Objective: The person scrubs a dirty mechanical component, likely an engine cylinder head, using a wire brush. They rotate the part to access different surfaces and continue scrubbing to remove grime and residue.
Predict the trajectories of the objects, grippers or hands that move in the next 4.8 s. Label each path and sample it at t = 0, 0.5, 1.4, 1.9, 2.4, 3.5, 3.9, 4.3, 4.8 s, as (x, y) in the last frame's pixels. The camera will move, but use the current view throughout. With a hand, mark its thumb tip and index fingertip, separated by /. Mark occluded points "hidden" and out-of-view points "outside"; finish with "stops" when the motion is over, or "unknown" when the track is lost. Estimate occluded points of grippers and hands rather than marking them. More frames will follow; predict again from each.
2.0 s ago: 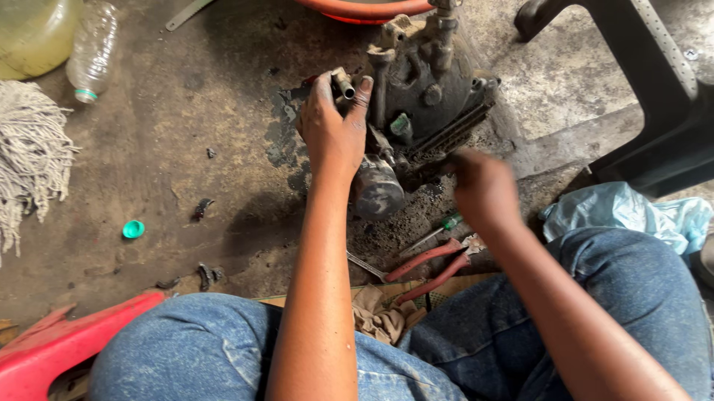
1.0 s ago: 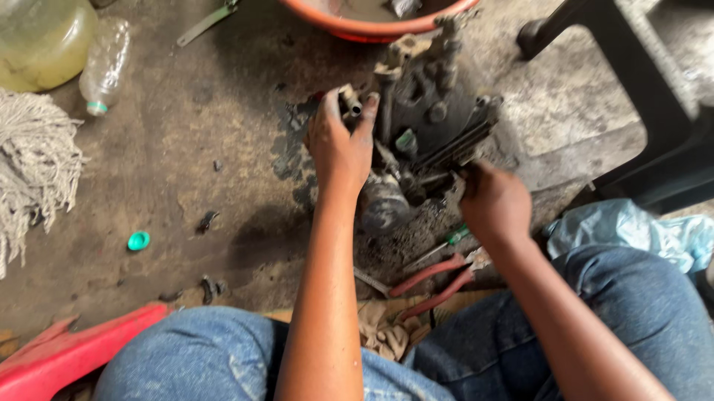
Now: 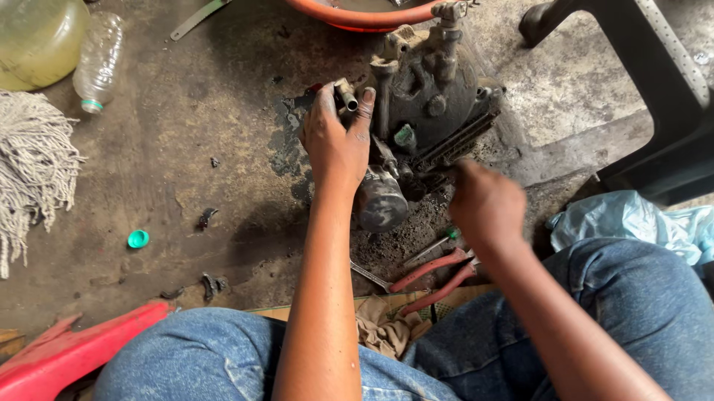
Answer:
grimy metal engine cylinder head: (407, 118) (408, 113) (408, 117) (405, 118) (407, 117) (410, 151) (406, 165) (413, 162) (417, 157)
small dark scrubbing tool: (446, 173) (437, 175) (447, 177) (437, 182) (436, 183) (454, 221) (442, 225) (436, 198) (453, 203)
left hand: (374, 91)/(340, 88) (374, 88)/(340, 84) (375, 92)/(341, 87) (372, 90)/(338, 87) (373, 90)/(338, 86) (378, 122)/(343, 110) (369, 146)/(335, 125) (383, 159)/(341, 121) (390, 143)/(344, 107)
right hand: (463, 174)/(461, 179) (444, 178)/(453, 188) (455, 176)/(459, 181) (443, 181)/(445, 182) (444, 186)/(441, 177) (450, 217)/(451, 212) (446, 223)/(443, 220) (441, 206)/(434, 200) (446, 209)/(442, 204)

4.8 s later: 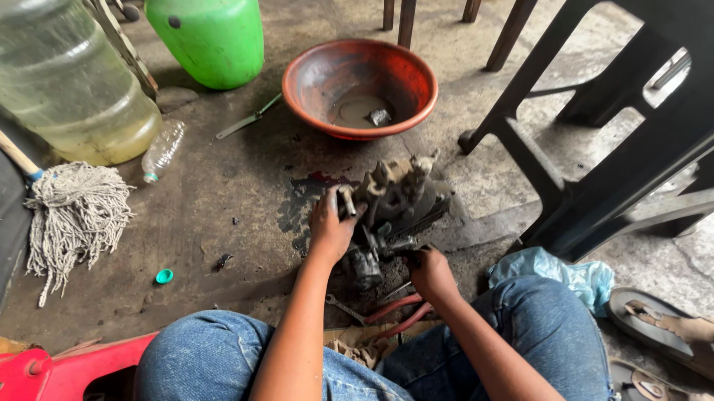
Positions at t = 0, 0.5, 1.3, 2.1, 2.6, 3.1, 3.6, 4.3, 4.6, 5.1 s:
grimy metal engine cylinder head: (383, 218) (386, 207) (388, 205) (386, 205) (383, 203) stops
small dark scrubbing tool: (411, 254) (414, 250) (415, 251) (417, 253) (411, 254) (395, 249) (406, 242) (413, 233) stops
left hand: (365, 208)/(337, 186) (366, 195)/(334, 179) (365, 195)/(335, 180) (363, 193)/(331, 178) (362, 187)/(332, 175) stops
right hand: (406, 258)/(403, 255) (409, 249)/(411, 255) (409, 252)/(410, 251) (407, 248)/(409, 251) (408, 261)/(398, 249) (400, 254)/(398, 250) (411, 244)/(407, 238) (411, 234)/(411, 239) stops

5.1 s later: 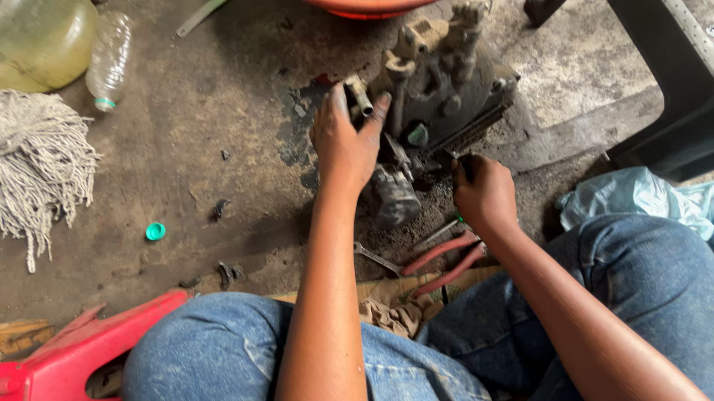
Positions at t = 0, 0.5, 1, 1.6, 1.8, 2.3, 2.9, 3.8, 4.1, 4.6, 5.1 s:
small dark scrubbing tool: (460, 163) (473, 153) (496, 147) (498, 143) (488, 154) (490, 159) (481, 157) (486, 155) (481, 158) (472, 165) (466, 164)
right hand: (455, 162)/(459, 169) (475, 147)/(468, 154) (486, 145)/(475, 154) (498, 131)/(486, 136) (487, 144)/(477, 152) (497, 150)/(484, 157) (482, 147)/(473, 160) (497, 141)/(487, 149) (493, 145)/(482, 147) (473, 164)/(471, 174) (462, 156)/(465, 182)

